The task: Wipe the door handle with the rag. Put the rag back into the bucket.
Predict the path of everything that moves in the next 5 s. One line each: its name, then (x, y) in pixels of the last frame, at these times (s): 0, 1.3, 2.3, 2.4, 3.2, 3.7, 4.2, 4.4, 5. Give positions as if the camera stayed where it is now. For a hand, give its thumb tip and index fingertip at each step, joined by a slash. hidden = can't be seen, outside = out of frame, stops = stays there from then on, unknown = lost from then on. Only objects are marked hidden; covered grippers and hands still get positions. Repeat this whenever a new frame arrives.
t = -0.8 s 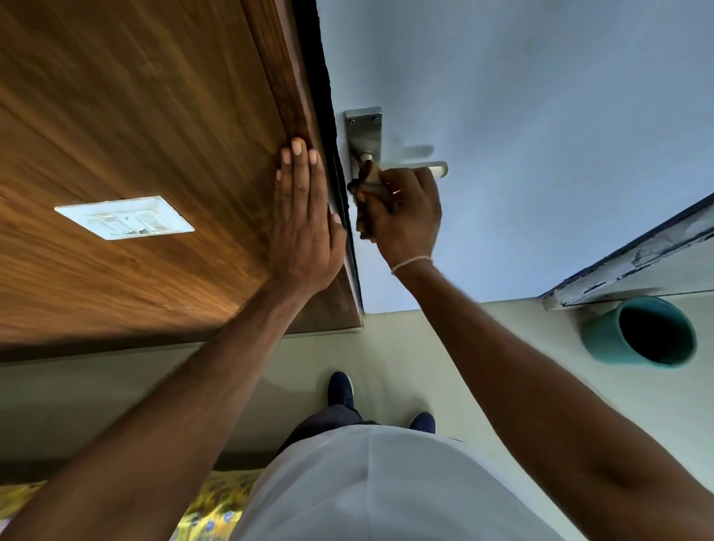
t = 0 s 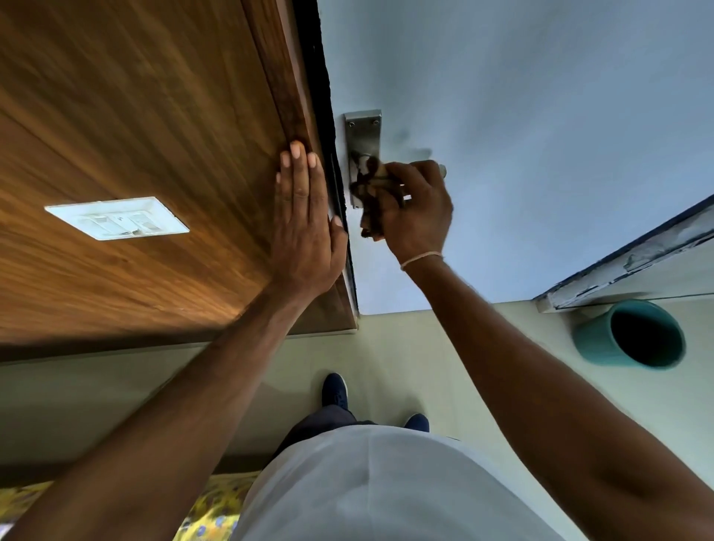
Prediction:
brown rag: (371, 199) (369, 203) (516, 278) (537, 292) outside outside outside outside outside
left hand: (329, 213)/(301, 157) (335, 215)/(303, 158) (502, 234)/(472, 269) (529, 255)/(497, 278) outside outside outside outside outside
right hand: (382, 190)/(385, 173) (388, 208)/(378, 200) (534, 271)/(513, 261) (562, 289)/(532, 271) outside outside outside outside outside

